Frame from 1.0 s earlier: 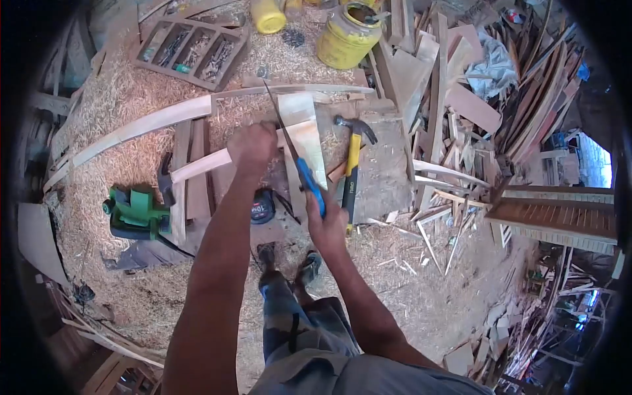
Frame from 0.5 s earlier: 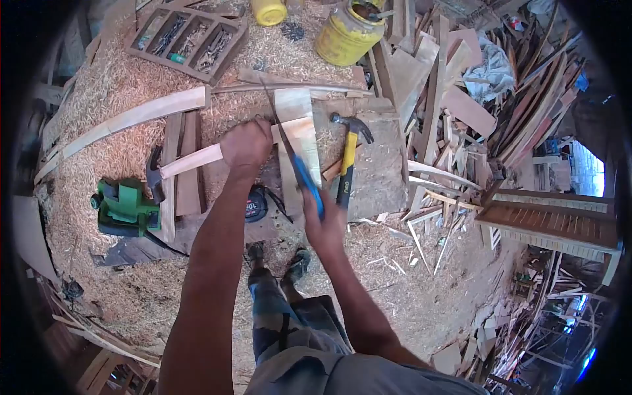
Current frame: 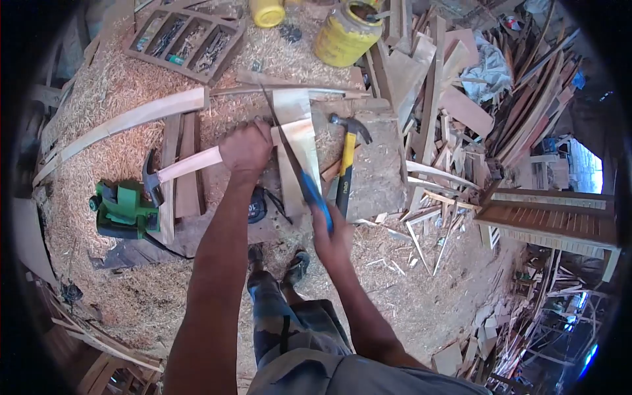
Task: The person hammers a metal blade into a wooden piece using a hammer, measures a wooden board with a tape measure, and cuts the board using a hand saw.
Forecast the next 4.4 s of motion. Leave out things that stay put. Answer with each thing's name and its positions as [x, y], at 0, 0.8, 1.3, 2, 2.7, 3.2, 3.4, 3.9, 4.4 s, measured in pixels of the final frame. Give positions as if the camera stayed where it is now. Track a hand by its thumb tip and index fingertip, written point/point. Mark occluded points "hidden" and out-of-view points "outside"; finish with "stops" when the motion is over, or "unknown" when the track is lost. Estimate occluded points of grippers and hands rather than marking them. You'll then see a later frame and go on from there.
hand saw with blue handle: [298, 168] [290, 151] [293, 162] [334, 169] [342, 228] [344, 233] [332, 164] [336, 182] [337, 192]
claw hammer with long wooden handle: [220, 154] [219, 156] [219, 156] [260, 140] [262, 139] [261, 140] [260, 139] [259, 134] [257, 132]
left hand: [258, 122]/[254, 137] [259, 122]/[253, 134] [258, 118]/[252, 131] [298, 117]/[291, 95] [301, 125]/[295, 98] [300, 122]/[294, 95] [299, 123]/[291, 96] [296, 116]/[289, 91] [298, 113]/[289, 89]
right hand: [315, 211]/[318, 204] [301, 188]/[308, 181] [308, 204]/[313, 191] [337, 213]/[341, 203] [354, 280]/[357, 267] [357, 276]/[356, 266] [337, 203]/[339, 204] [341, 233]/[347, 224] [346, 238]/[345, 234]

